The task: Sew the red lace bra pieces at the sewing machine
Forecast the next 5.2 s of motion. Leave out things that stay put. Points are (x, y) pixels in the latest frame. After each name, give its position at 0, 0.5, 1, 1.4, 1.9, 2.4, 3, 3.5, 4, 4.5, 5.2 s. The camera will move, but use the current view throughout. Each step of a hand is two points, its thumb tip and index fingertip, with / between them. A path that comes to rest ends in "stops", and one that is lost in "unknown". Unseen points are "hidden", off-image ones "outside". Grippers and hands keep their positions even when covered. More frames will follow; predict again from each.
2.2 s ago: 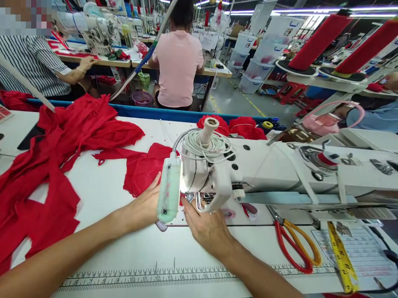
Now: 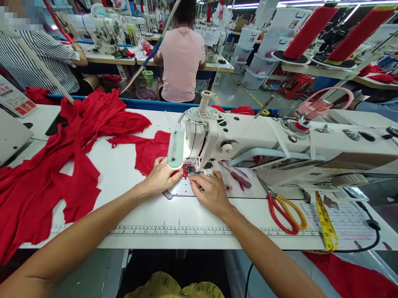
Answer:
red lace bra: (152, 153) (152, 153) (152, 153) (152, 152) (152, 152) (152, 152) (151, 151) (149, 150) (148, 148) (121, 187) (179, 223)
left hand: (181, 171)/(179, 177) (181, 171)/(181, 177) (179, 175)/(184, 179) (177, 177)/(187, 178) (176, 180)/(190, 179) (175, 183)/(185, 182) (173, 182)/(185, 178) unknown
right hand: (194, 178)/(190, 180) (193, 183)/(186, 180) (194, 182)/(186, 180) (197, 180)/(187, 177) (197, 179)/(187, 175) (195, 184)/(185, 176) (196, 183)/(186, 174) (207, 175)/(202, 181) (200, 175)/(203, 186) (157, 217)/(156, 211) (212, 199)/(202, 190)

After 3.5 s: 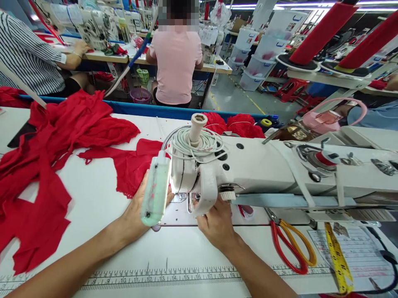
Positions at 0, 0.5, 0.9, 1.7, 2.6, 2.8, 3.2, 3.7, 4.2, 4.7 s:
red lace bra: (133, 169) (131, 167) (81, 238) (162, 281) (167, 256) (167, 256) (167, 249) (169, 247) (169, 245) (168, 243)
right hand: (201, 202)/(195, 209) (193, 201)/(196, 215) (132, 277)/(132, 266) (206, 246)/(194, 230) (179, 252)/(173, 244) (175, 251)/(168, 237) (176, 241)/(174, 223) (176, 243)/(174, 221) (178, 242)/(174, 221) (175, 238)/(169, 226)

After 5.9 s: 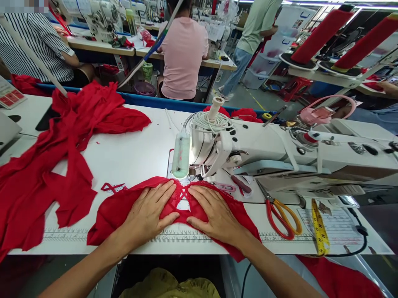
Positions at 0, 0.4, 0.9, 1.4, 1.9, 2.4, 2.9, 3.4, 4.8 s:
red lace bra: (183, 212) (182, 212) (182, 213) (181, 214) (181, 214) (182, 213) (180, 215) (180, 214) (157, 221)
left hand: (175, 211)/(176, 185) (176, 212)/(176, 185) (176, 213)/(175, 186) (176, 216)/(177, 190) (182, 224)/(186, 215) (182, 226)/(187, 214) (166, 215)/(171, 213) (169, 215)/(173, 207) (175, 208)/(180, 187)
right hand: (189, 217)/(188, 190) (189, 217)/(188, 190) (188, 218)/(186, 193) (191, 222)/(187, 203) (199, 215)/(191, 212) (193, 220)/(188, 210) (193, 220)/(188, 209) (193, 220)/(186, 216) (176, 286)/(170, 269)

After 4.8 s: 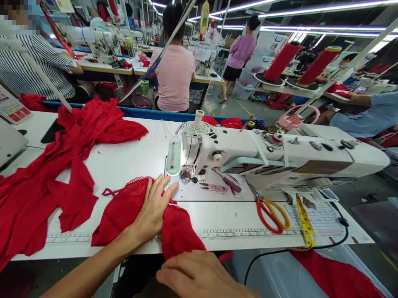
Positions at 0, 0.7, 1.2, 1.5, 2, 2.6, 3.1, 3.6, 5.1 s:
red lace bra: (155, 220) (151, 227) (141, 227) (141, 226) (141, 228) (142, 227) (139, 229) (142, 229) (146, 232)
left hand: (173, 208)/(177, 188) (143, 210)/(155, 207) (159, 218)/(167, 224) (159, 225)/(166, 222) (156, 217)/(157, 226) (154, 212)/(154, 223) (151, 208)/(153, 217) (150, 208)/(153, 216) (147, 203)/(148, 212)
right hand: (173, 270)/(167, 257) (181, 217)/(176, 223) (177, 231)/(173, 220) (177, 225)/(169, 229) (170, 227)/(161, 226) (167, 226)/(157, 227) (167, 226)/(157, 230) (172, 225)/(162, 227) (172, 224)/(162, 224)

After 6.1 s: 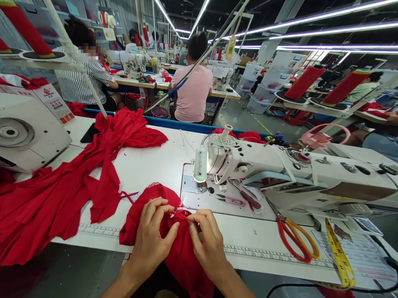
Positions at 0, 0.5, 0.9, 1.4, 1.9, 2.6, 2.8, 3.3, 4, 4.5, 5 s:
red lace bra: (169, 233) (168, 233) (165, 230) (178, 230) (187, 236) (183, 235) (183, 233) (183, 230) (181, 235) (181, 239) (99, 157)
left hand: (172, 216)/(174, 209) (167, 218)/(180, 217) (162, 202)/(169, 203) (158, 208)/(165, 212) (177, 216)/(184, 224) (184, 222)/(190, 227) (183, 220)/(192, 226) (184, 218)/(192, 226) (183, 209)/(187, 216) (183, 220)/(176, 223) (126, 171)/(142, 172)
right hand: (194, 222)/(187, 222) (191, 216)/(180, 219) (201, 242)/(195, 227) (202, 216)/(198, 217) (207, 226)/(199, 222) (200, 232)/(198, 233) (202, 229)/(199, 233) (205, 227)/(198, 229) (202, 227)/(194, 218) (202, 225)/(192, 226) (151, 166)/(145, 167)

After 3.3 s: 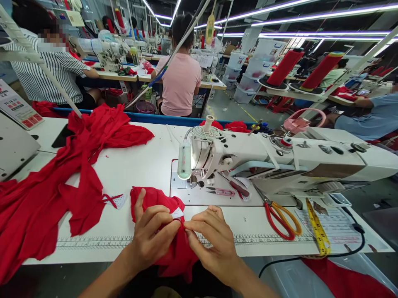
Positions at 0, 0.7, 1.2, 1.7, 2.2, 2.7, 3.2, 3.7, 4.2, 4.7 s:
red lace bra: (170, 232) (169, 237) (168, 242) (65, 165) (136, 200) (140, 195) (145, 182) (142, 200) (144, 194) (151, 183)
left hand: (171, 219)/(180, 226) (169, 210)/(174, 216) (168, 222)/(162, 226) (100, 178)/(122, 176) (186, 230)/(180, 205) (184, 215)/(182, 197) (184, 190)/(184, 186) (186, 220)/(184, 204) (186, 210)/(185, 199) (189, 199)/(188, 192)
right hand: (193, 225)/(185, 229) (191, 225)/(182, 217) (190, 224)/(180, 226) (132, 168)/(126, 170) (192, 194)/(183, 188) (195, 201)/(197, 205) (198, 193)/(192, 192) (200, 191)/(193, 189) (204, 190)/(199, 193) (204, 192)/(201, 198)

